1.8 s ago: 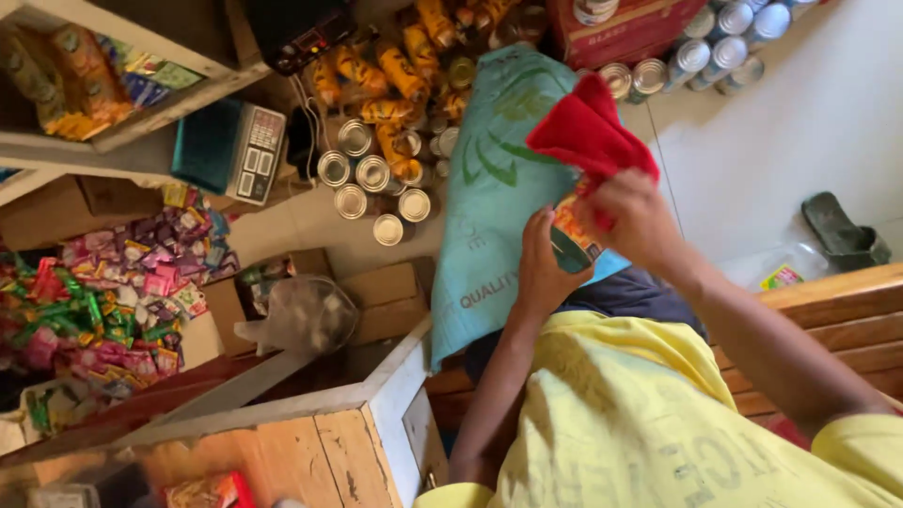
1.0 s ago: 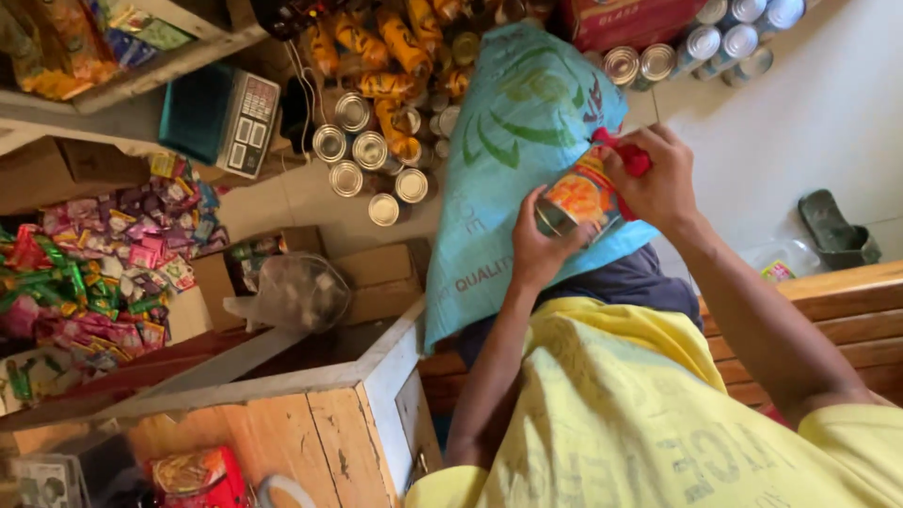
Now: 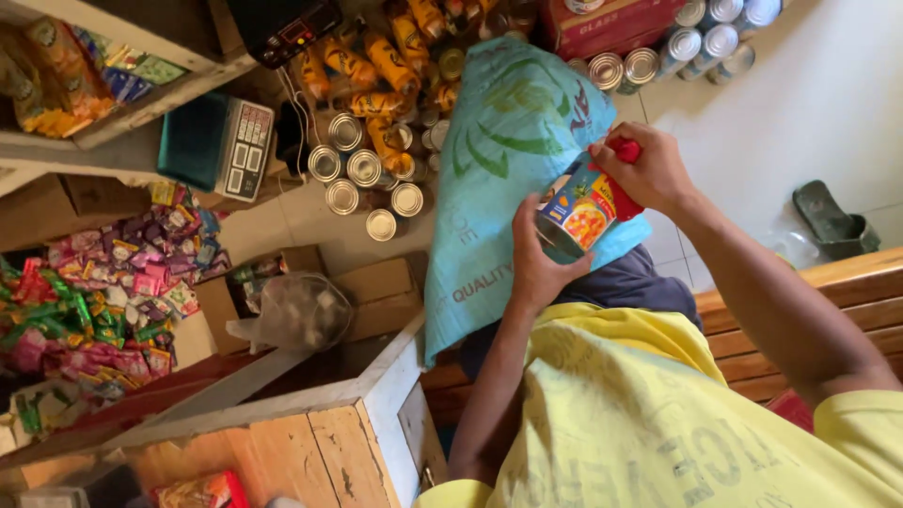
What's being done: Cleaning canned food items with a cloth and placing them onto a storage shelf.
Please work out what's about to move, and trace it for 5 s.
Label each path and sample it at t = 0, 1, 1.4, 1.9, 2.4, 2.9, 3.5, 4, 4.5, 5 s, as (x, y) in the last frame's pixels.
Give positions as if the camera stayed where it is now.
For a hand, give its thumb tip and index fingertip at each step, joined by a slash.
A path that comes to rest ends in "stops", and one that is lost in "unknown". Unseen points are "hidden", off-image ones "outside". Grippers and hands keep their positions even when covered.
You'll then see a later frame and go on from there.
red cloth: (624, 172) (619, 158) (659, 220) (667, 270) (638, 208) (649, 205) (643, 202) (638, 202) (641, 198) (602, 175)
blue Today's mixed fruit can: (580, 209) (571, 201) (556, 192) (564, 199) (575, 215) (585, 211) (577, 216) (572, 244) (583, 225) (571, 207)
left hand: (591, 254)/(541, 197) (585, 246)/(544, 195) (565, 236)/(513, 195) (563, 248)/(514, 201) (579, 261)/(537, 210) (599, 268)/(547, 207) (593, 265)/(543, 210) (599, 272)/(556, 213) (584, 255)/(547, 214) (586, 253)/(539, 198)
right hand: (597, 152)/(608, 148) (564, 202)/(568, 196) (623, 268)/(618, 239) (594, 350)/(581, 340) (634, 191)/(642, 178) (570, 254)/(578, 235) (564, 239)/(570, 224) (568, 238)/(561, 216) (621, 168)/(621, 168) (576, 197)/(582, 189)

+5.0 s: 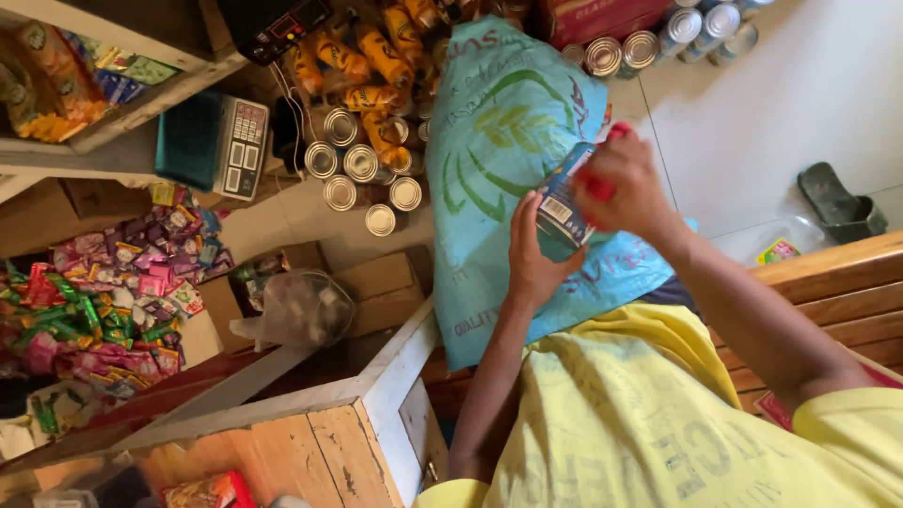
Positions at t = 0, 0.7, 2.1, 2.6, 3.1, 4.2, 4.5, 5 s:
red cloth: (602, 169) (627, 164) (617, 170) (635, 173) (637, 167) (602, 171) (620, 166) (648, 176)
right hand: (576, 193)/(582, 184) (602, 153)/(620, 139) (595, 155)/(609, 145) (563, 220)/(571, 206) (566, 206)/(574, 191) (581, 170)/(596, 163) (592, 167)/(602, 154) (570, 206)/(580, 191)

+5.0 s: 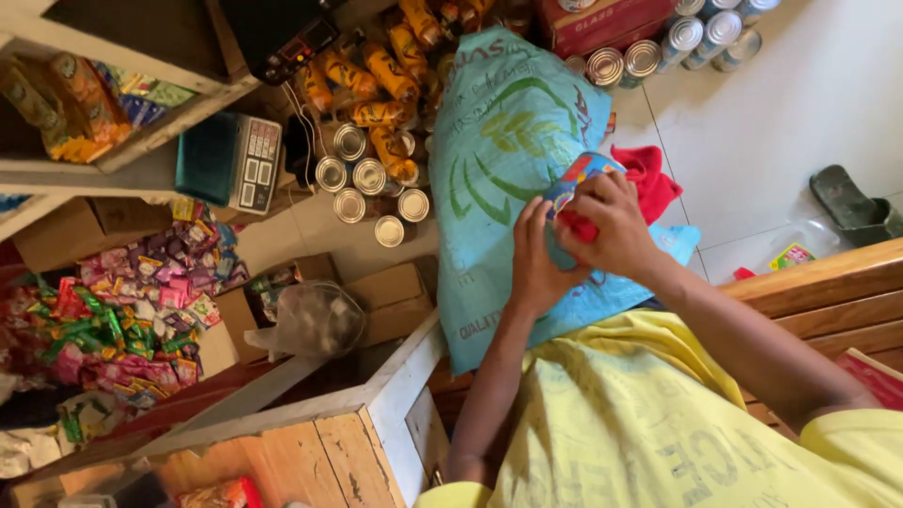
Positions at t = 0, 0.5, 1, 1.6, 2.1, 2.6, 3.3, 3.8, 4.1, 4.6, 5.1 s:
red cloth: (641, 183) (614, 176) (620, 197) (597, 206) (584, 219) (502, 167) outside outside outside outside outside
blue Today's mixed fruit can: (577, 198) (570, 223) (556, 205) (532, 201) (515, 210) (393, 157) outside outside outside outside outside
left hand: (589, 259)/(544, 199) (584, 264)/(543, 210) (577, 256)/(521, 196) (552, 228)/(495, 181) (526, 223)/(487, 191) (437, 183)/(360, 152) outside outside outside outside outside
right hand: (565, 216)/(574, 201) (571, 203)/(581, 188) (602, 183)/(602, 179) (574, 196)/(573, 191) (570, 212)/(552, 186) (477, 170)/(465, 124) outside outside outside outside outside

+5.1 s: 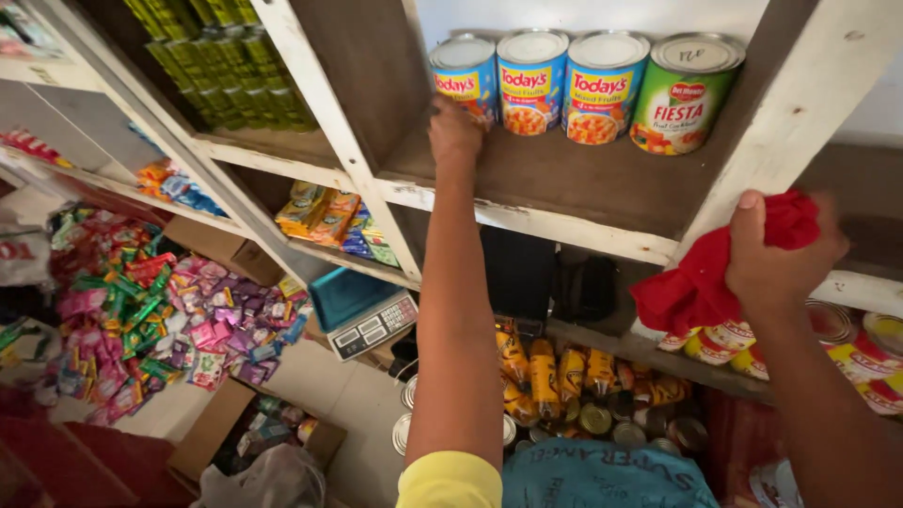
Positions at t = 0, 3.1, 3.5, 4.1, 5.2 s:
red cloth: (713, 271) hidden outside outside outside
blue Today's mixed fruit can: hidden (473, 504) outside outside outside
left hand: (486, 120)/(440, 103) outside/(443, 490) outside outside outside

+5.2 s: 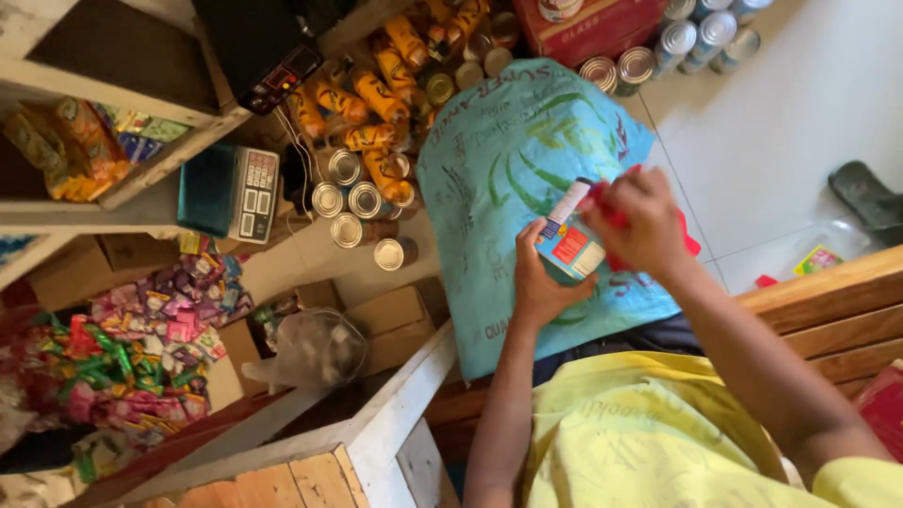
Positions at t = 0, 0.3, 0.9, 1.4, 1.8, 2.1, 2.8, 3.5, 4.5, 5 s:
red cloth: (638, 219) (632, 222) (600, 208) (630, 169) (597, 191) (561, 196) (585, 191) (570, 218) (576, 203) (575, 212)
blue Today's mixed fruit can: (573, 234) (562, 223) (545, 223) (560, 228) (541, 237) (548, 244) (520, 243) (519, 249) (513, 249) (520, 243)
left hand: (594, 278)/(540, 223) (582, 269)/(536, 229) (572, 273)/(519, 227) (573, 273)/(515, 224) (571, 270)/(510, 226) (564, 272)/(521, 228) (548, 281)/(483, 241) (541, 290)/(485, 254) (546, 288)/(481, 247) (537, 289)/(482, 241)
right hand: (582, 217)/(599, 206) (546, 256)/(561, 246) (527, 265)/(532, 255) (629, 133)/(639, 129) (546, 238)/(542, 228) (543, 203)/(552, 196) (533, 210)/(539, 200) (528, 202)/(540, 187) (505, 255)/(512, 248) (543, 213)/(552, 203)

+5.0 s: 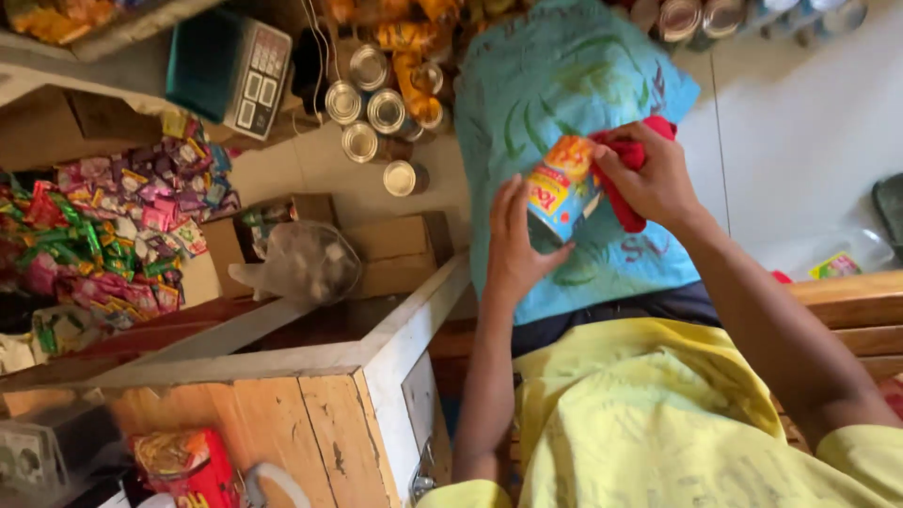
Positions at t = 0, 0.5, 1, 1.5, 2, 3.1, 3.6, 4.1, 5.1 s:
red cloth: (632, 167) (645, 142) (641, 152) (632, 167) (625, 166) (633, 174) (643, 168) (640, 170) (647, 176)
left hand: (568, 245)/(523, 181) (579, 240)/(524, 184) (581, 243)/(524, 187) (571, 246)/(527, 182) (577, 249)/(524, 191) (579, 257)/(531, 198) (588, 247)/(524, 185) (591, 257)/(533, 194) (582, 251)/(525, 190)
right hand: (597, 162)/(607, 151) (581, 164)/(590, 148) (557, 153)/(570, 138) (613, 160)/(621, 140) (571, 165)/(588, 147) (591, 257)/(587, 232) (554, 212)/(562, 188) (536, 222)/(540, 206) (551, 230)/(560, 214)

